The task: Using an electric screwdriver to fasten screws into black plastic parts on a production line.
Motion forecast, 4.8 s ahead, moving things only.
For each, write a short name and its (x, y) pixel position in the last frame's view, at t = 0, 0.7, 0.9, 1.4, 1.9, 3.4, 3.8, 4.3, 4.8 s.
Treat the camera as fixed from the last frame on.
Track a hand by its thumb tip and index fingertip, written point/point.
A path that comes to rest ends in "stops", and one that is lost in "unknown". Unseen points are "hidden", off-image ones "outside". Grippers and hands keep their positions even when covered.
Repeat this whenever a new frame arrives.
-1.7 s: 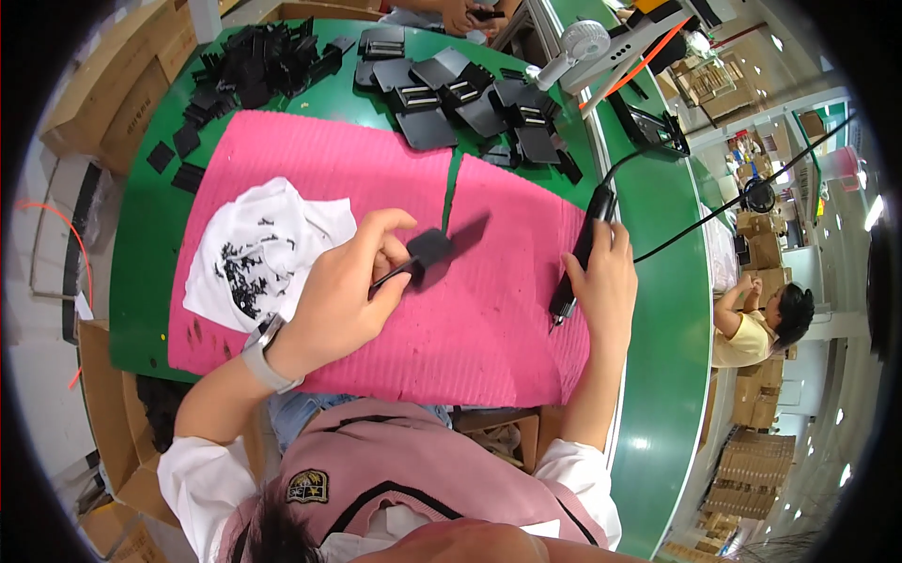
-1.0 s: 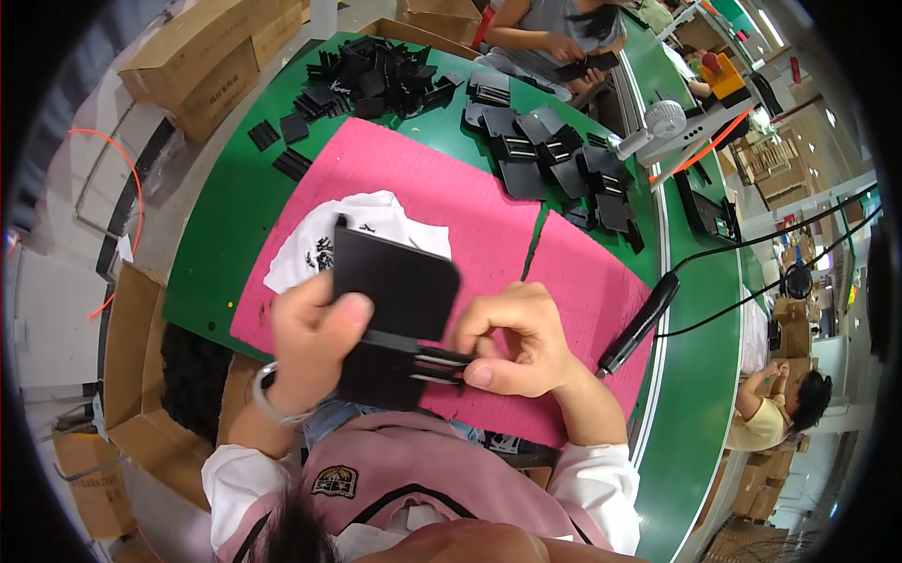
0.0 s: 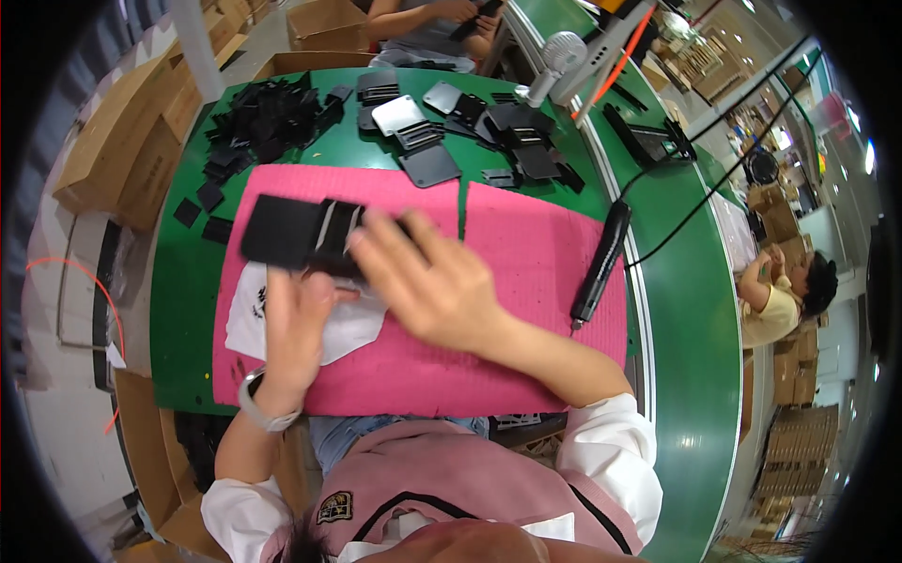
black electric screwdriver: (600, 263) (600, 263) (600, 263) (600, 263) (600, 263) (600, 263) (596, 263) (599, 208) (586, 253)
black hinged plastic stand: (331, 236) (367, 238) (366, 245) (367, 234) (375, 242) (435, 299) stops
small black cover plate: hidden hidden hidden (395, 236) (397, 241) (436, 295) stops
left hand: (306, 266)/(315, 237) (350, 246)/(355, 222) (352, 248)/(358, 223) (366, 256)/(362, 224) (381, 260)/(372, 229) (287, 251)/(280, 255) (390, 266)/(392, 275) (409, 251)/(418, 264) (427, 277)/(436, 275)
right hand: (401, 262)/(379, 224) (459, 134)/(454, 121) (464, 143)/(462, 130) (418, 223)/(422, 213) (415, 230)/(417, 232) (502, 263)/(517, 254) (589, 238)/(610, 243) (623, 185)/(586, 139) (665, 265)/(614, 179)

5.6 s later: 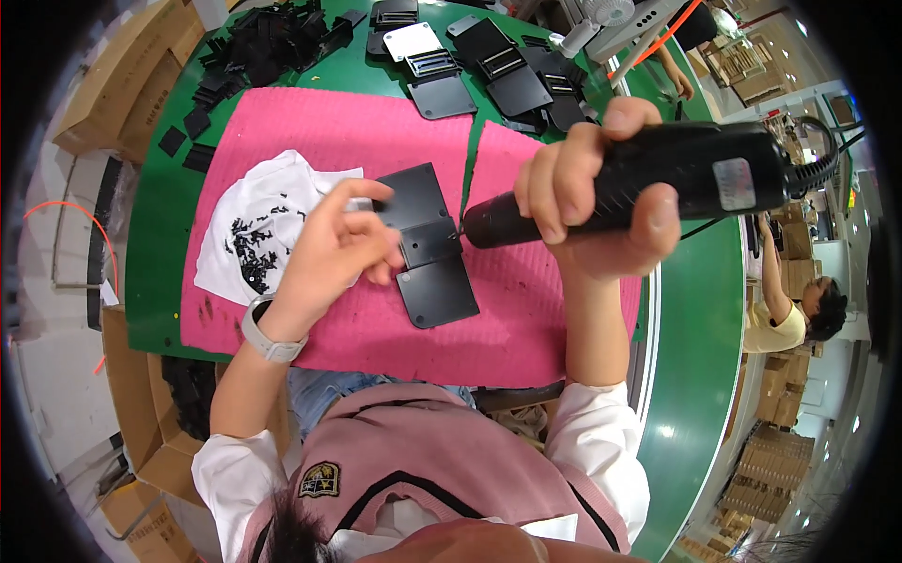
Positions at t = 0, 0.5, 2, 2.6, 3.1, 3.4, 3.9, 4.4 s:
black electric screwdriver: (627, 183) (575, 155) (594, 196) (558, 198) (514, 168) (516, 167) (611, 210) (621, 227)
black hinged plastic stand: (427, 243) (426, 246) (429, 246) (428, 245) (428, 255) (429, 256) (435, 247) (410, 280)
left hand: (394, 236)/(393, 202) (403, 242)/(399, 213) (410, 246)/(421, 236) (409, 235)/(392, 211) (409, 241)/(393, 224) (409, 239)/(392, 224) (431, 285)/(399, 229) (367, 287)/(339, 275)
right hand: (680, 209)/(615, 111) (531, 185)/(522, 134) (691, 197)/(613, 121) (489, 228)/(487, 152) (420, 217)/(440, 166) (414, 230)/(434, 175) (594, 201)/(613, 162) (419, 293)/(393, 244)

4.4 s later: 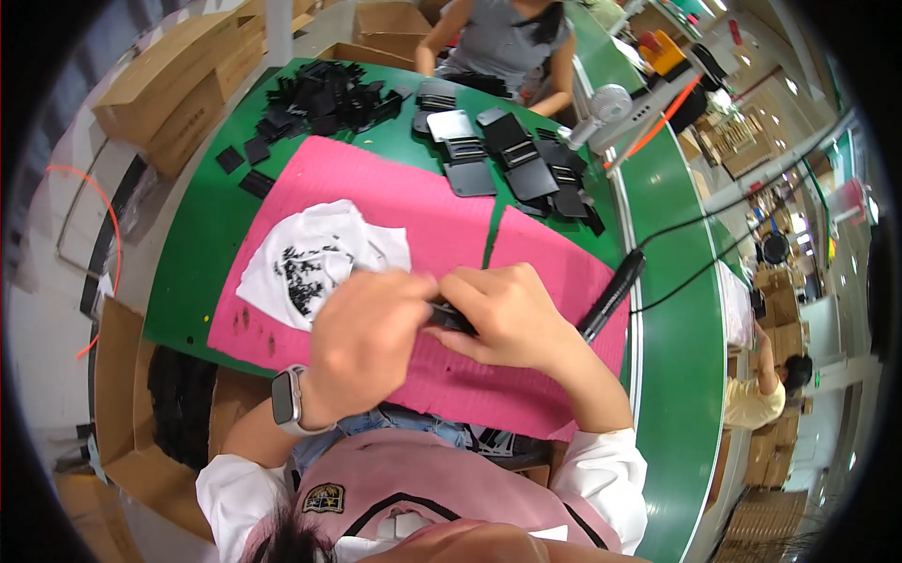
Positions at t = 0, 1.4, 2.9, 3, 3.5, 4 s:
black hinged plastic stand: (462, 151) (352, 245) (410, 276) (405, 275) (421, 279) (434, 288)
left hand: (415, 315)/(404, 298) (337, 268)/(332, 212) (397, 246)/(411, 241) (397, 247)/(410, 242) (398, 273)/(394, 257) (304, 262)/(304, 251)
right hand: (445, 332)/(433, 288) (375, 284)/(399, 223) (464, 287)/(438, 268) (458, 295)/(435, 269) (438, 297)/(439, 269) (450, 301)/(442, 277)

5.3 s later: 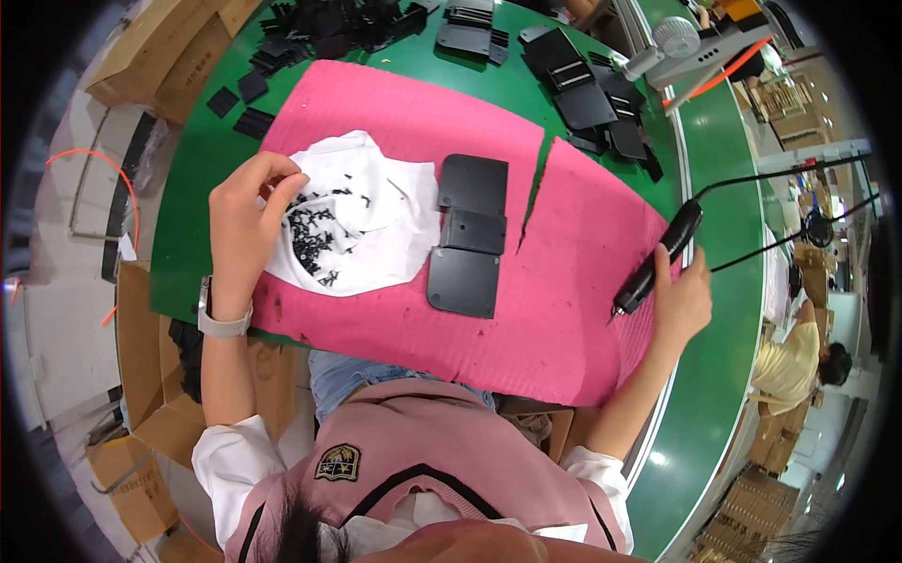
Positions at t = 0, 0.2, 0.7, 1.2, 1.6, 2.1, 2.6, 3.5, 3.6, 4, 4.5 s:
black electric screwdriver: (657, 258) (655, 253) (675, 191) (687, 148) (681, 221) (661, 242) (655, 234) (663, 221) (657, 224) (663, 228) (647, 232)
left hand: (301, 179)/(291, 177) (331, 180)/(327, 177) (313, 181)/(318, 173) (368, 170)/(369, 159) (429, 187)/(440, 182) (433, 186)/(440, 187) (433, 201)/(441, 211) (458, 224)/(454, 206) (456, 224)/(451, 207) (444, 214)/(443, 184) (472, 240)/(480, 248)
right hand: (660, 248)/(695, 252) (648, 235)/(675, 237) (676, 194)/(661, 141) (744, 189)/(643, 16) (783, 311)/(742, 151) (739, 347)/(701, 171) (725, 320)/(673, 166) (631, 265)/(607, 170) (626, 279)/(603, 177) (724, 283)/(685, 178) (745, 287)/(705, 184)

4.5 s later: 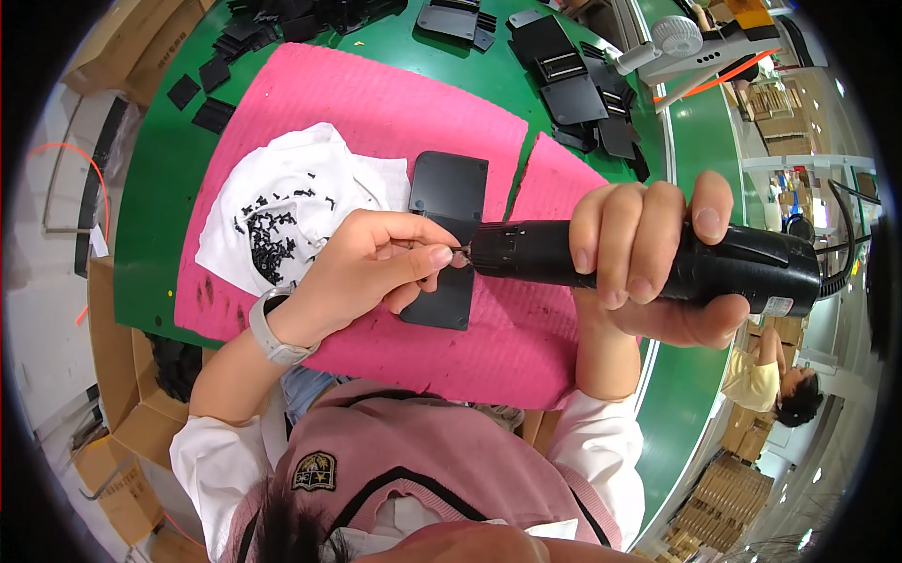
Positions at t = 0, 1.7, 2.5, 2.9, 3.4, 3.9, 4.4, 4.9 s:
black electric screwdriver: (641, 260) (633, 325) (641, 268) (642, 266) (636, 247) (631, 247) (632, 248) (623, 268)
left hand: (445, 251)/(454, 257) (438, 252)/(444, 261) (427, 240)/(429, 204) (432, 241)/(431, 212) (429, 239)/(429, 211) (428, 240)/(423, 219) (428, 242)/(424, 219) (428, 239)/(425, 210)
right hand: (742, 342)/(720, 230) (712, 438)/(721, 315) (668, 316)/(640, 208) (603, 295)/(594, 209) (618, 270)/(597, 189) (618, 274)/(593, 189) (625, 276)/(598, 189) (564, 289)/(565, 202)

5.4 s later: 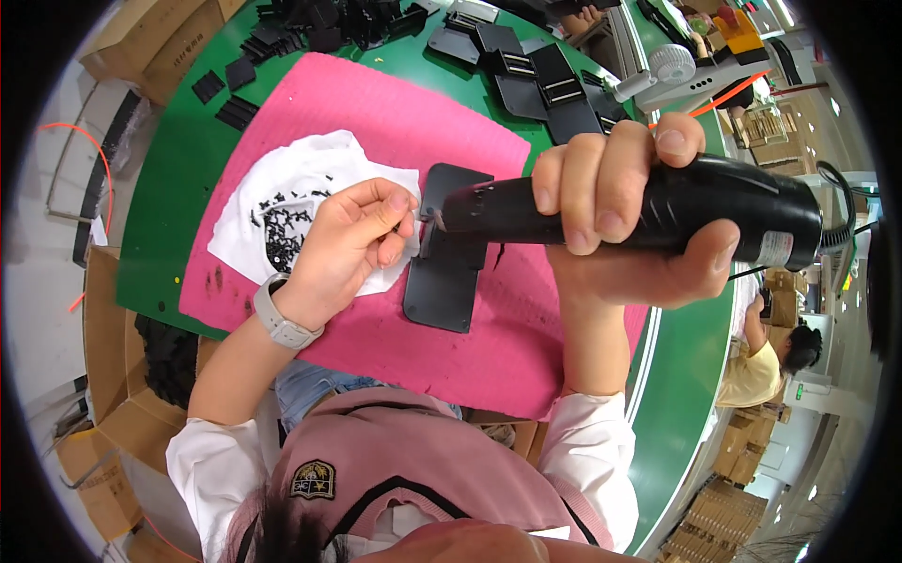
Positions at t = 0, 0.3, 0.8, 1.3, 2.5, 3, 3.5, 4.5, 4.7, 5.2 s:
black electric screwdriver: (634, 211) (617, 234) (599, 253) (624, 199) (582, 233) (614, 245) (651, 270) stops
black hinged plastic stand: (450, 249) (450, 249) (450, 249) (450, 249) (445, 252) (450, 248) (420, 207) (106, 331) hidden hidden
black hinged plastic stand: (514, 68) (514, 68) (514, 68) (514, 68) (514, 68) (514, 68) (514, 68) (505, 58) (509, 60) (248, 172)
left hand: (400, 195)/(412, 206) (393, 188)/(410, 209) (398, 195)/(406, 220) (423, 224)/(413, 195) (436, 241)/(432, 224) (316, 192)/(314, 176) (302, 203)/(293, 173) (99, 327)/(107, 318) (116, 332)/(125, 324) (252, 191)/(256, 149)
right hand: (739, 261)/(681, 137) (712, 350)/(653, 175) (650, 387)/(601, 215) (639, 231)/(570, 136) (496, 284)/(481, 178) (596, 249)/(629, 216) (455, 250)/(452, 179) (492, 91)/(525, 55) (508, 86)/(526, 62) (333, 201)/(311, 163)

